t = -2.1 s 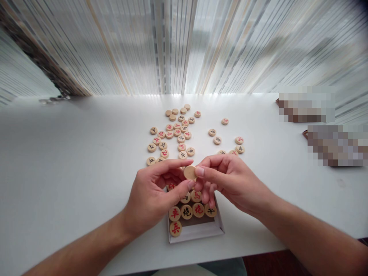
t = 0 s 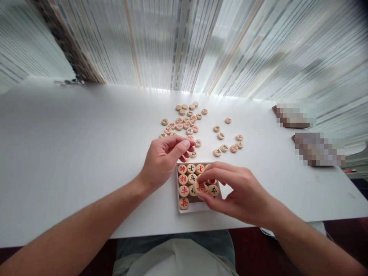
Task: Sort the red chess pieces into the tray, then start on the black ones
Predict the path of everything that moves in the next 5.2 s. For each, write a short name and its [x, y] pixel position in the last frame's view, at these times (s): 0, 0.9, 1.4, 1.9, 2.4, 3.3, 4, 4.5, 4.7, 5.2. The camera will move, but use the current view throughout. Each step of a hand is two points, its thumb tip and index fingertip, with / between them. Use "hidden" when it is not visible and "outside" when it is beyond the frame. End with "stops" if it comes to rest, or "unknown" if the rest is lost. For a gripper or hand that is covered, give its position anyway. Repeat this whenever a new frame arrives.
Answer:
round wooden chess piece with red 兵: [201, 186] [185, 204] stops
round wooden chess piece with black 卒: [224, 148] [224, 148] [224, 148] [224, 148] [224, 148] [224, 148] [224, 148] [224, 148] [225, 147] [227, 138]
left hand: [193, 141]/[198, 148] [194, 145]/[199, 149] [194, 146]/[200, 149] [190, 142]/[197, 144] [183, 137]/[188, 142] [181, 137]/[184, 144] [180, 137]/[185, 144] [181, 138]/[186, 146] [182, 138]/[187, 146] [184, 139]/[187, 149]
right hand: [201, 189]/[200, 187] [190, 210]/[185, 209] [189, 206]/[184, 207] [210, 173]/[207, 174] [231, 124]/[230, 130] [233, 121]/[232, 133] [229, 124]/[230, 136] [226, 144]/[225, 145] [227, 149]/[225, 146] [228, 141]/[228, 140]

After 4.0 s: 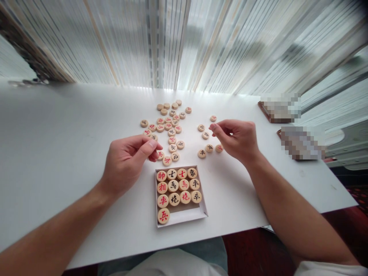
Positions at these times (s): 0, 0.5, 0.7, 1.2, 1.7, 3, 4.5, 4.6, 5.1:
round wooden chess piece with black 卒: [209, 148] [209, 148] [210, 148] [211, 139] [184, 172] [183, 176] [184, 172] [184, 171] [189, 174]
left hand: [155, 142]/[161, 150] [156, 144]/[162, 152] [157, 144]/[163, 153] [159, 145]/[163, 155] [178, 163]/[180, 160] [188, 187]/[188, 174] [189, 182]/[190, 164] [190, 183]/[190, 162] [186, 183]/[193, 168]
right hand: [210, 124]/[213, 137] [210, 145]/[209, 146] [211, 150]/[210, 147] [212, 142]/[212, 141] [187, 177]/[180, 171] [182, 184]/[185, 174] [182, 181]/[185, 169] [183, 181]/[186, 167] [185, 188]/[186, 174]

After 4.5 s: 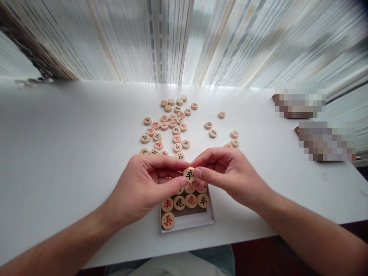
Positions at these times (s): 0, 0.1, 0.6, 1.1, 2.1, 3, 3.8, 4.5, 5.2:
round wooden chess piece with black 卒: [190, 175] [190, 174] [195, 177] [197, 174] [192, 170] [192, 170] [190, 166] [191, 170] [192, 173]
left hand: [195, 186]/[196, 166] [196, 188]/[197, 164] [192, 187]/[200, 171] [190, 183]/[202, 170] [183, 176]/[189, 170] [188, 174]/[194, 163] [186, 172]/[190, 162] [192, 178]/[194, 163] [189, 183]/[196, 165]
right hand: [188, 185]/[191, 171] [189, 186]/[191, 170] [191, 194]/[192, 177] [192, 199]/[181, 167] [189, 190]/[194, 173] [192, 167]/[191, 171] [191, 186]/[192, 169] [192, 180]/[190, 174] [189, 196]/[194, 167]

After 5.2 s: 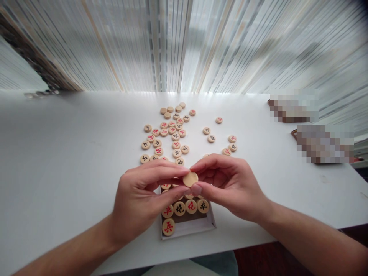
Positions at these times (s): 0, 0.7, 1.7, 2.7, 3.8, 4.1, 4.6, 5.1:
round wooden chess piece with black 卒: [190, 179] [191, 180] [191, 181] [187, 176] [191, 218] [183, 229] [181, 226] [179, 228]
left hand: [188, 188]/[194, 171] [192, 187]/[198, 173] [190, 181]/[195, 176] [196, 190]/[189, 171] [183, 184]/[195, 173] [168, 162]/[180, 165] [172, 169]/[182, 171] [173, 170]/[183, 172]
right hand: [189, 201]/[192, 173] [192, 190]/[194, 175] [191, 201]/[191, 178] [188, 188]/[183, 173] [192, 225]/[189, 217] [186, 234]/[185, 229] [183, 233]/[185, 226] [187, 248]/[183, 241]

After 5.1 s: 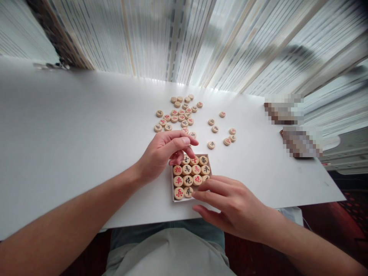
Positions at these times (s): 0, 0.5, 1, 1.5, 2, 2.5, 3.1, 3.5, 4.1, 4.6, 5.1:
round wooden chess piece with black 卒: [232, 138] [232, 138] [232, 138] [233, 136] [226, 128] [197, 144] [201, 149] [202, 148] [203, 148] [203, 151] [203, 154]
left hand: [193, 141]/[197, 146] [185, 133]/[192, 138] [170, 121]/[178, 121] [169, 121]/[177, 121] [187, 131]/[189, 136] [200, 148]/[199, 148] [200, 153]/[205, 154] [201, 152]/[199, 145] [204, 153]/[208, 144] [204, 160]/[205, 147] [203, 163]/[208, 151]
right hand: [196, 205]/[192, 201] [193, 211]/[188, 203] [230, 153]/[225, 153] [232, 141]/[228, 138] [226, 133]/[225, 130] [191, 153]/[194, 143] [198, 153]/[199, 150] [201, 150]/[201, 151] [206, 147]/[201, 146] [200, 163]/[199, 151] [201, 156]/[204, 158]

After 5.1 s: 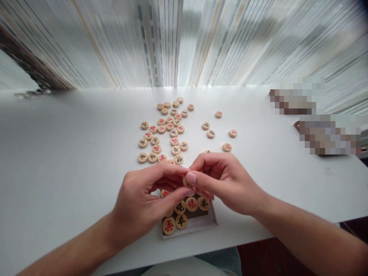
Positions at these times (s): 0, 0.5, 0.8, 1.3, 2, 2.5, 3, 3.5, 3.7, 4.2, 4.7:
round wooden chess piece with black 卒: [188, 180] [191, 181] [191, 181] [189, 182] [186, 169] [186, 170] [187, 169] [187, 169] [187, 170] [186, 168] [187, 171]
left hand: [191, 190]/[194, 176] [190, 189]/[192, 175] [191, 190]/[194, 178] [189, 191]/[194, 177] [181, 178]/[189, 164] [182, 180]/[182, 167] [182, 175]/[185, 166] [187, 176]/[183, 169] [190, 184]/[185, 166] [185, 170]/[187, 165] [188, 182]/[190, 161]
right hand: [180, 189]/[190, 185] [183, 211]/[189, 183] [181, 199]/[192, 187] [182, 199]/[191, 187] [188, 178]/[181, 165] [185, 179]/[183, 163] [188, 174]/[180, 160] [188, 178]/[183, 164] [186, 186]/[185, 166] [187, 180]/[183, 166] [187, 176]/[191, 177]

